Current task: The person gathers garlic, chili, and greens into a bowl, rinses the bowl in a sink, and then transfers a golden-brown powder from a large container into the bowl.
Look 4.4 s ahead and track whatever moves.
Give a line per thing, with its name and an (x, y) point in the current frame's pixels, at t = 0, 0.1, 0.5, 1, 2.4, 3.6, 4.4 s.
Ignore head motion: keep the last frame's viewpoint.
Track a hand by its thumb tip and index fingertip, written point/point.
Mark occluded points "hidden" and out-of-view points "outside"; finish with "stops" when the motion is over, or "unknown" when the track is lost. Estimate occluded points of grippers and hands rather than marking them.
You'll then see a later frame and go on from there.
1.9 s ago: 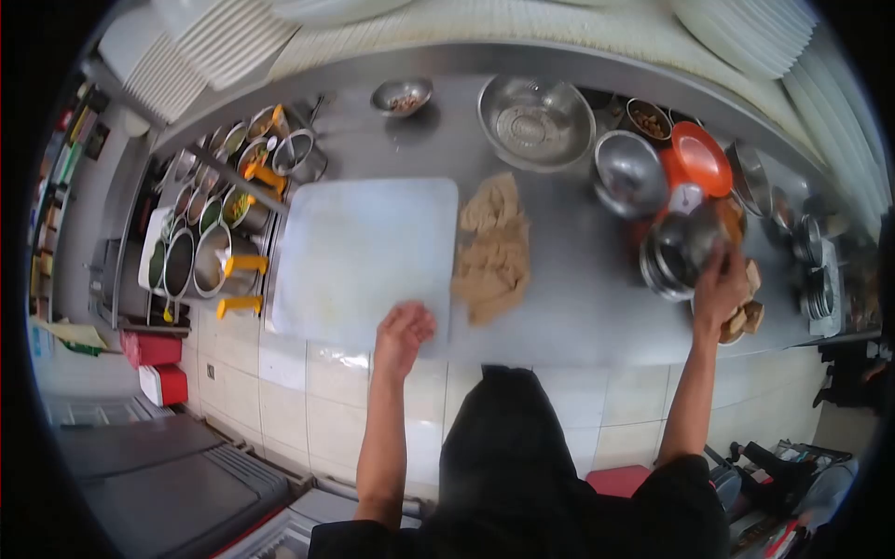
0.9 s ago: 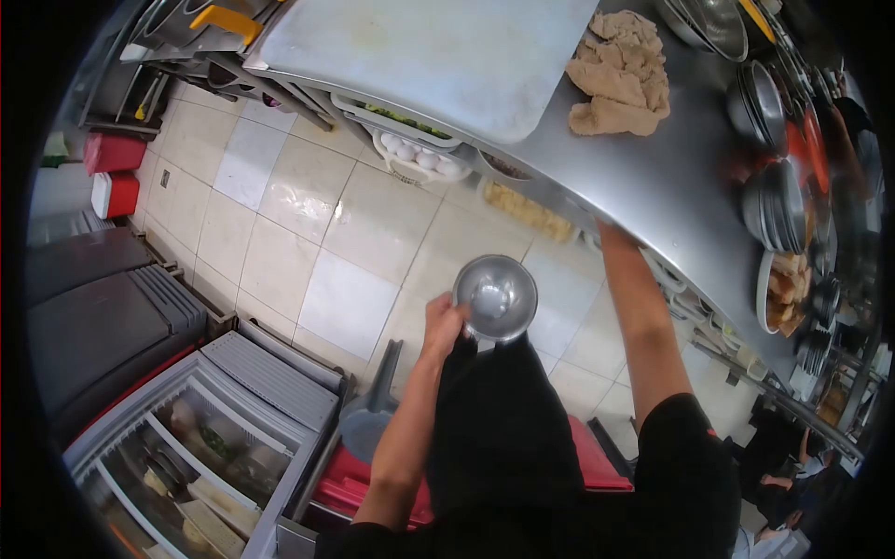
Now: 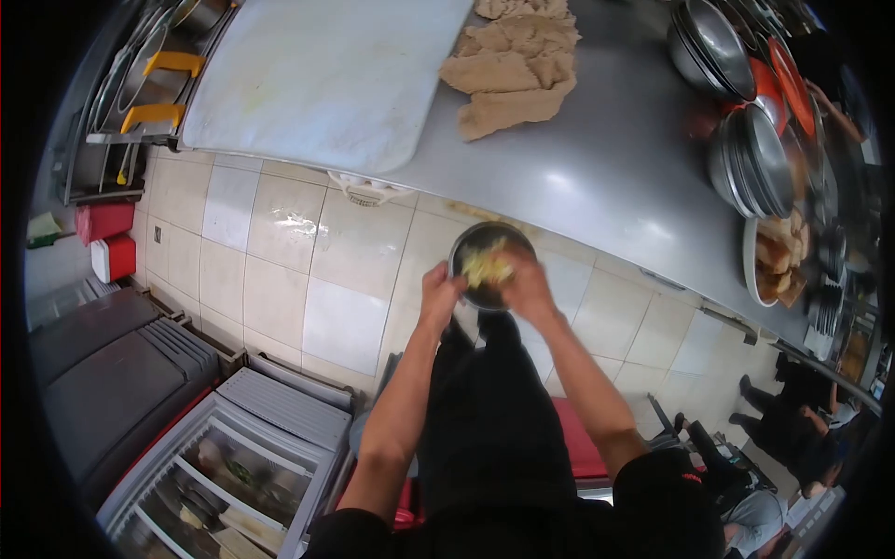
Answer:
steel mixing bowl: (491, 264) (497, 272) (534, 293) (546, 294) (615, 332) (379, 24) (390, 34)
handful of yellow vegetable strips: (485, 264) (491, 280) (535, 297) (549, 297) (613, 345) (383, 33) (393, 40)
handful of chopped green herbs: hidden hidden hidden hidden (657, 322) (365, 26) (379, 35)
left hand: (464, 283)/(462, 279) (467, 288)/(468, 281) (504, 301)/(509, 290) (519, 301)/(525, 291) (595, 339)/(606, 323) (312, 57)/(314, 79) (321, 61)/(323, 79)
right hand: (498, 277)/(495, 253) (504, 290)/(500, 267) (622, 236)/(632, 230) (630, 236)/(640, 232) (694, 352)/(697, 331) unknown

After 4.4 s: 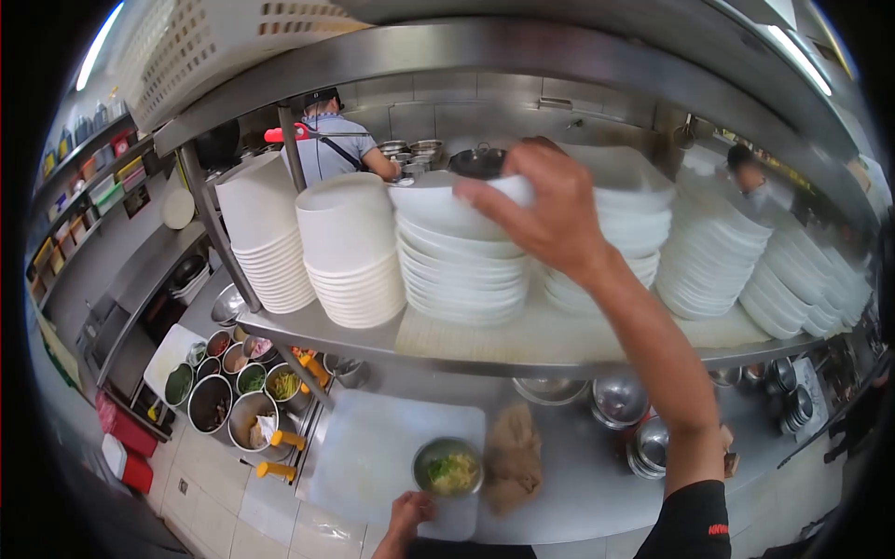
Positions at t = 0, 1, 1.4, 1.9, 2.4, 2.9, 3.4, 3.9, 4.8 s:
steel mixing bowl: (449, 468) (386, 475) (367, 445) (379, 407) (390, 373) (401, 342) stops
steel mixing bowl: (652, 443) (652, 443) (652, 443) (652, 443) (652, 443) (652, 443) (652, 441) (644, 441) (390, 483)
white square dish: (464, 203) (384, 374) (389, 370) (396, 365) (402, 360) stops
handful of yellow vegetable strips: (454, 477) (391, 481) (374, 451) (384, 412) (394, 376) (403, 345) stops
handful of chopped green herbs: (442, 467) (377, 471) (355, 446) hidden hidden hidden (392, 343) (392, 343) hidden
left hand: (425, 492)/(425, 498) (357, 483)/(348, 486) (338, 457)/(340, 455) (388, 364)/(394, 361) (455, 485)/(461, 477) (523, 466)/(529, 463) (467, 487)/(467, 481) (315, 467)/(319, 468) (194, 378)/(196, 379)
right hand: (469, 191)/(520, 193) (380, 389)/(388, 373) (419, 374)/(419, 362) (490, 468)/(503, 453) (521, 457)/(529, 454) (549, 468)/(561, 458) (652, 459)/(653, 452) (658, 431)/(671, 424) (393, 471)/(404, 463)

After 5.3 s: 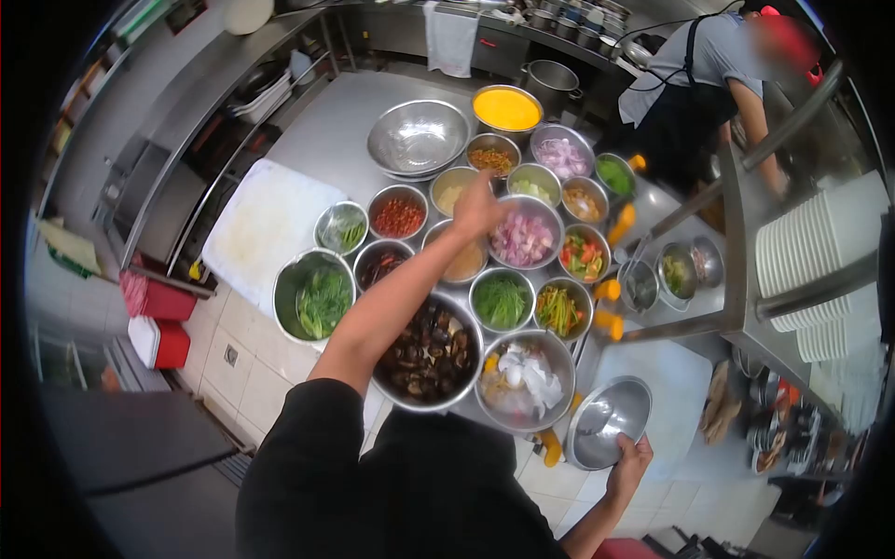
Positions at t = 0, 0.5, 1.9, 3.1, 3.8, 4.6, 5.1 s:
steel mixing bowl: (610, 422) (571, 431) (556, 252) (556, 238) (544, 258) (504, 228) (496, 235)
metal spoon: hidden hidden (456, 171) hidden (452, 196) (451, 172) (364, 192)
left hand: (515, 205)/(491, 175) (468, 150)/(467, 148) (438, 149)/(445, 151) (410, 176)/(413, 172) (431, 196)/(435, 195) (389, 174)/(398, 173) (339, 197)/(345, 189)
right hand: (622, 436)/(624, 421) (585, 447)/(591, 434) (569, 284)/(577, 265) (566, 269)/(577, 251) (553, 291)/(565, 272) (519, 252)/(528, 235) (514, 261)/(521, 243)

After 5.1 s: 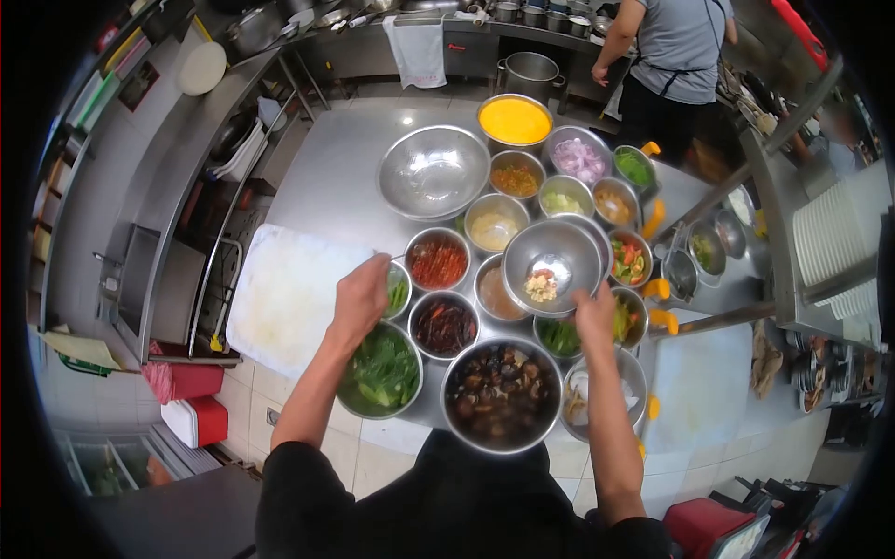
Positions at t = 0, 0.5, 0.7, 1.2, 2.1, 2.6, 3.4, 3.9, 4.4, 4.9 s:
steel mixing bowl: (552, 267) (553, 265) (549, 267) (550, 268) (554, 269) (541, 270) (538, 267) (518, 265) (498, 266) (533, 275)
metal spoon: (408, 256) (414, 259) (417, 260) (421, 263) (421, 267) (419, 265) (417, 265) (399, 250) (416, 270) (429, 268)
left hand: (382, 267)/(387, 257) (388, 255)/(391, 254) (387, 251)/(392, 258) (396, 257)/(405, 262) (384, 265)/(393, 262) (383, 263)/(391, 262) (382, 264)/(388, 264) (354, 252)/(363, 251) (385, 286)/(397, 273) (424, 296)/(431, 286)
right hand: (578, 292)/(579, 271) (577, 292)/(580, 269) (574, 292)/(575, 270) (574, 295)/(575, 273) (578, 297)/(580, 273) (568, 295)/(569, 274) (565, 291)/(565, 269) (550, 287)/(550, 264) (530, 291)/(531, 262) (563, 299)/(567, 274)

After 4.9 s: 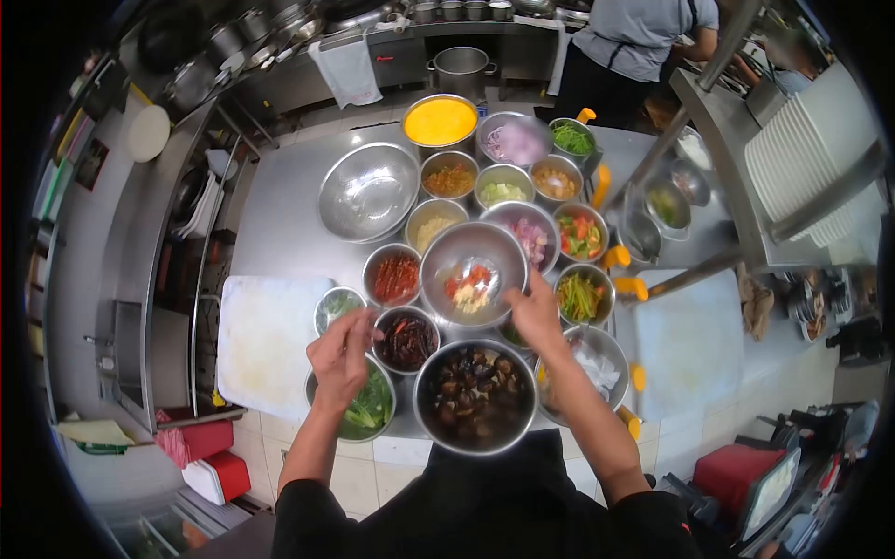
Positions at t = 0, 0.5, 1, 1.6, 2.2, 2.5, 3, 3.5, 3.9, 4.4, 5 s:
steel mixing bowl: (474, 274) (514, 265) (354, 376) (270, 456) (275, 452) (272, 452) (300, 418) (578, 451) (699, 478) (716, 433) (744, 398)
bok choy piece: hidden hidden hidden hidden hidden (323, 412) (281, 424) (588, 443) (703, 477) (719, 432) (746, 397)
left hand: (361, 321)/(366, 310) (353, 290)/(356, 290) (322, 395)/(319, 387) (266, 480)/(264, 487) (271, 476)/(270, 480) (268, 473)/(267, 482) (285, 438)/(283, 449) (537, 467)/(542, 460) (687, 482)/(694, 470) (710, 429)/(713, 424) (741, 397)/(740, 393)
right hand: (509, 292)/(509, 265) (550, 287)/(543, 261) (390, 376)/(371, 347) (368, 425)/(370, 406) (353, 415)/(346, 414) (324, 418)/(321, 409) (283, 429)/(273, 393) (678, 469)/(690, 451) (743, 491)/(745, 486) (753, 417)/(754, 414) (757, 354)/(756, 345)

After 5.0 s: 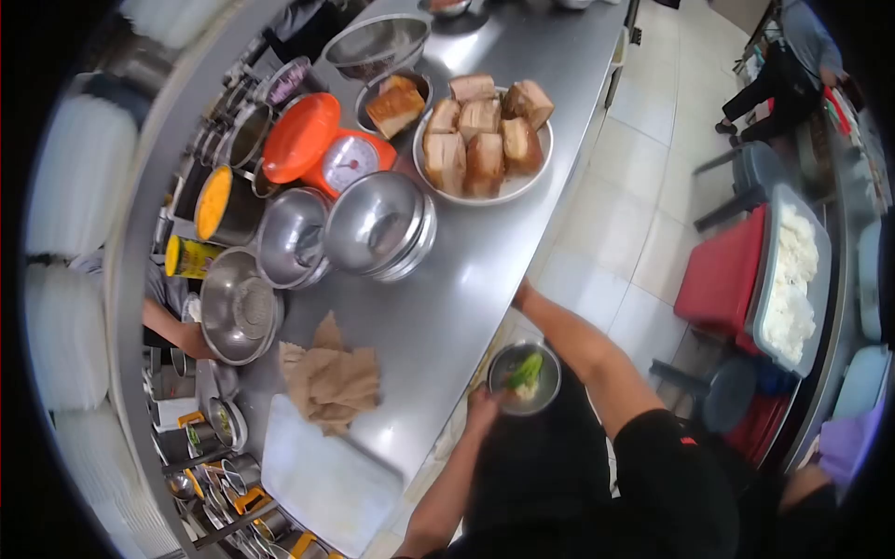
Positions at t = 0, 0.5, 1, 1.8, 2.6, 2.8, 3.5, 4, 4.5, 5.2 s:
steel mixing bowl: (523, 377) (529, 339) (523, 330) (576, 293) (709, 109) (728, 77) outside outside outside outside
bok choy piece: (526, 370) (527, 325) (519, 320) hidden hidden hidden outside outside outside outside
handful of chopped leafy greens: hidden hidden hidden (583, 286) (711, 81) (730, 46) outside outside outside outside
left hand: (504, 395)/(504, 385) (501, 354)/(498, 349) (503, 347)/(498, 337) (556, 313)/(558, 301) (691, 113)/(689, 113) (709, 74)/(707, 73) outside unknown
right hand: (491, 292)/(483, 280) (486, 278)/(480, 270) (486, 277)/(482, 271) (598, 281)/(584, 267) (725, 98)/(724, 94) (740, 56)/(737, 52) outside outside outside outside

